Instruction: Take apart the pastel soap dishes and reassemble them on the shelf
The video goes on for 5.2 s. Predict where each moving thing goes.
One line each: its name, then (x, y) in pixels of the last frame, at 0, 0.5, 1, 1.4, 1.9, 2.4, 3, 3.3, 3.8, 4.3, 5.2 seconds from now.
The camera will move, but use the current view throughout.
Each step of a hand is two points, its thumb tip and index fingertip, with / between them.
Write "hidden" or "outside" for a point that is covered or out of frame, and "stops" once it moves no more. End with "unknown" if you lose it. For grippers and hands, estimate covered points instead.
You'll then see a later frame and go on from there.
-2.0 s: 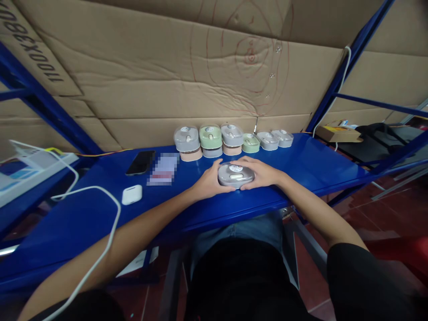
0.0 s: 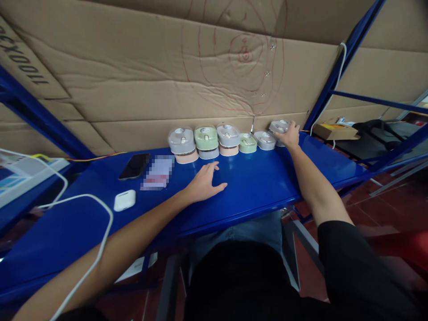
gray soap dish tray: (228, 138) (228, 138) (228, 138) (228, 138) (236, 131) (226, 175) (232, 178) (231, 175) (212, 163) (233, 176) (230, 180)
clear soap dish lid: (228, 132) (228, 132) (228, 132) (228, 133) (238, 123) (226, 168) (251, 155) (252, 160) (251, 162) (251, 161) (230, 173)
cream soap dish base: hidden hidden hidden hidden (234, 135) (227, 185) (236, 189) (236, 189) (236, 189) (236, 189) hidden
left hand: (226, 183)/(221, 163) (226, 184)/(222, 164) (226, 184)/(222, 164) (226, 184)/(222, 164) (222, 169)/(212, 150) (227, 180)/(216, 159) (228, 193)/(229, 175) (228, 186)/(229, 176) (214, 172)/(209, 169) (229, 188)/(230, 177) (230, 195)/(220, 158)
right hand: (273, 135)/(288, 122) (241, 138)/(245, 120) (234, 155)/(234, 126) (235, 151)/(230, 133) (239, 142)/(244, 117) (236, 193)/(224, 161) (249, 167)/(247, 155) (254, 175)/(249, 157) (254, 175)/(248, 156) (253, 174)/(247, 156) (230, 189)/(223, 164)

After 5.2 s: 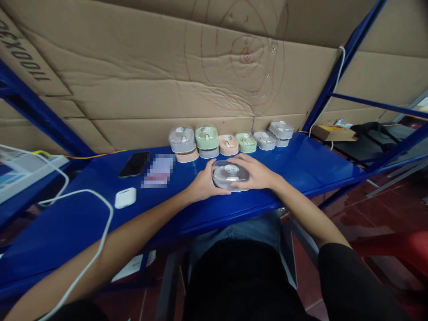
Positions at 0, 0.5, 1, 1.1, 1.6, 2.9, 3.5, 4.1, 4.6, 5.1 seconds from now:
gray soap dish tray: (231, 179) (231, 179) (262, 126) (264, 126) (263, 132) (266, 134) stops
clear soap dish lid: (231, 171) (231, 174) (264, 121) (266, 121) (264, 128) (267, 128) stops
green soap dish tray: (247, 144) (247, 144) (247, 144) (247, 144) (247, 144) (228, 178) (235, 178) (215, 164) (236, 180) (239, 183)
clear soap dish lid: (247, 138) (247, 138) (247, 138) (247, 138) (247, 138) (228, 173) (255, 156) (254, 157) (254, 156) (246, 159)
left hand: (230, 194)/(220, 157) (231, 192)/(225, 166) (227, 183)/(221, 163) (227, 183)/(222, 164) (227, 184)/(223, 166) (229, 193)/(224, 159) (230, 186)/(231, 180) (216, 174)/(212, 168) (230, 195)/(231, 184) (232, 200)/(228, 164)
right hand: (230, 188)/(223, 163) (235, 194)/(225, 164) (257, 136)/(267, 119) (259, 131)/(270, 117) (258, 131)/(270, 126) (232, 191)/(219, 165) (253, 166)/(254, 150) (252, 168)/(253, 150) (253, 167)/(254, 150) (243, 170)/(240, 151)

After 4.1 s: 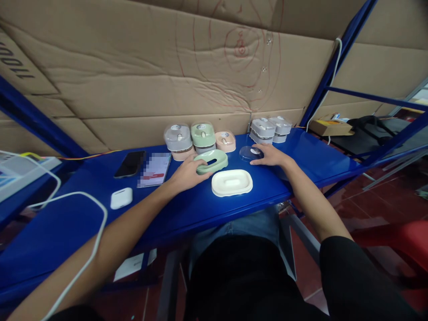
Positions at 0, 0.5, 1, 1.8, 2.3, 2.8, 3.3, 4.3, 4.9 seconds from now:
green soap dish tray: (212, 161) (233, 177) (236, 180) (234, 175) (244, 148) (239, 139) stops
clear soap dish lid: (251, 153) (252, 152) (243, 156) (235, 170) (245, 143) (240, 134) (243, 134) stops
peach soap dish tray: (225, 143) (225, 143) (225, 143) (225, 143) (225, 143) (225, 143) (225, 148) (229, 175) (213, 159)
clear soap dish lid: (225, 137) (225, 137) (225, 137) (225, 137) (225, 137) (225, 137) (225, 142) (246, 148) (245, 154)
left hand: (213, 172)/(209, 166) (228, 192)/(229, 182) (230, 197)/(225, 161) (228, 188)/(221, 157) (226, 184)/(222, 161) (226, 184)/(224, 165) (226, 184)/(224, 165) (226, 188)/(228, 168) (214, 166)/(213, 165)
right hand: (250, 165)/(250, 147) (250, 163)/(251, 147) (240, 167)/(237, 148) (234, 183)/(235, 161) (241, 153)/(252, 144) (245, 141)/(243, 139) (224, 152)/(227, 146) (242, 158)/(241, 147) (243, 167)/(243, 148)

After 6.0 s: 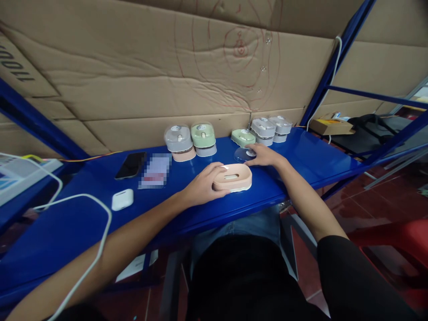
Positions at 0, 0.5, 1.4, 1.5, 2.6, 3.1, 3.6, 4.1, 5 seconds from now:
peach soap dish tray: (233, 177) (232, 178) (229, 177) (230, 177) (240, 130) (245, 132) stops
clear soap dish lid: (245, 154) (232, 167) (230, 172) (231, 172) (240, 125) (246, 126) stops
green soap dish tray: (203, 137) (203, 137) (203, 137) (203, 137) (203, 137) (199, 138) (208, 131) (221, 164) (230, 174)
clear soap dish lid: (203, 131) (203, 131) (203, 131) (203, 131) (203, 131) (198, 130) (209, 125) (221, 158) (244, 151)
left hand: (228, 191)/(228, 172) (230, 193)/(220, 156) (229, 191)/(224, 164) (229, 191)/(225, 164) (226, 187)/(223, 165) (225, 187)/(223, 167) (226, 182)/(221, 162) (220, 169)/(210, 152) (228, 188)/(231, 178)
right hand: (242, 166)/(242, 148) (236, 183)/(223, 159) (231, 192)/(220, 165) (234, 195)/(222, 165) (235, 131)/(244, 124) (205, 157)/(193, 128) (218, 141)/(213, 122) (231, 175)/(225, 155) (242, 159)/(243, 149)

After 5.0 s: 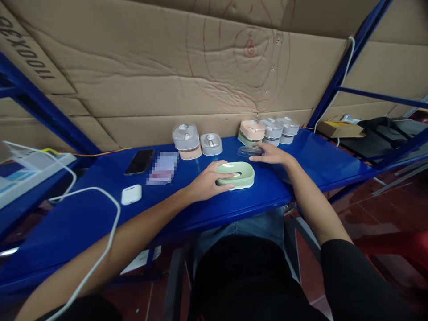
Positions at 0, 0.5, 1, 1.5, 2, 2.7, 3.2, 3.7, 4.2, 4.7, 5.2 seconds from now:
green soap dish tray: (235, 174) (217, 160) (223, 158) (237, 177) (234, 176) (230, 178) (232, 176) (235, 153) (231, 147) (228, 142) (231, 142)
clear soap dish lid: (250, 152) (250, 156) (251, 156) (249, 152) (234, 169) (230, 172) (233, 170) (236, 148) (232, 142) (229, 137) (231, 137)
left hand: (233, 188)/(236, 177) (220, 168)/(214, 166) (222, 171)/(219, 166) (234, 193)/(234, 168) (234, 191)/(223, 155) (230, 193)/(224, 156) (232, 188)/(225, 157) (225, 178)/(224, 161) (226, 179)/(227, 163) (225, 180)/(227, 164) (221, 170)/(219, 171)
right hand: (248, 160)/(249, 149) (251, 169)/(247, 150) (251, 168)/(246, 150) (248, 164)/(248, 148) (237, 187)/(228, 164) (234, 188)/(226, 165) (236, 187)/(230, 164) (235, 162)/(245, 147) (231, 157)/(238, 138) (232, 147)/(235, 139) (211, 152)/(211, 144)

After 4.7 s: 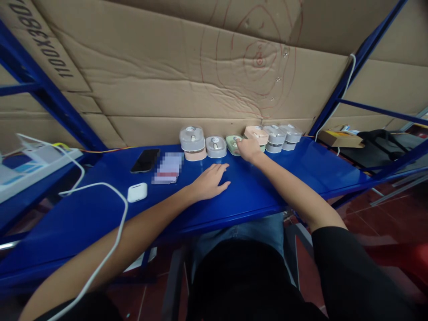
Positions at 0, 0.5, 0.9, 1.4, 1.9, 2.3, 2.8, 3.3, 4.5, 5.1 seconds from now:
gray soap dish tray: (216, 148) (217, 151) (240, 183) (239, 180) (238, 173) (220, 159) (235, 166) (241, 172) (241, 174) (243, 179)
clear soap dish lid: (216, 143) (217, 146) (230, 169) (232, 171) (260, 153) (259, 160) (259, 159) (258, 160) (258, 160) (260, 152)
left hand: (229, 182)/(231, 167) (225, 173)/(223, 174) (231, 179)/(223, 154) (235, 189)/(225, 154) (234, 184)/(237, 176) (221, 166)/(217, 162) (230, 177)/(229, 171) (237, 186)/(233, 162) (240, 187)/(234, 166) (241, 194)/(236, 167)
right hand: (237, 151)/(239, 144) (216, 154)/(217, 147) (218, 167)/(220, 155) (231, 186)/(224, 162) (255, 164)/(258, 149) (255, 171)/(255, 151) (255, 172)/(253, 153) (255, 171)/(253, 154) (254, 171)/(253, 154) (251, 161)/(253, 146)

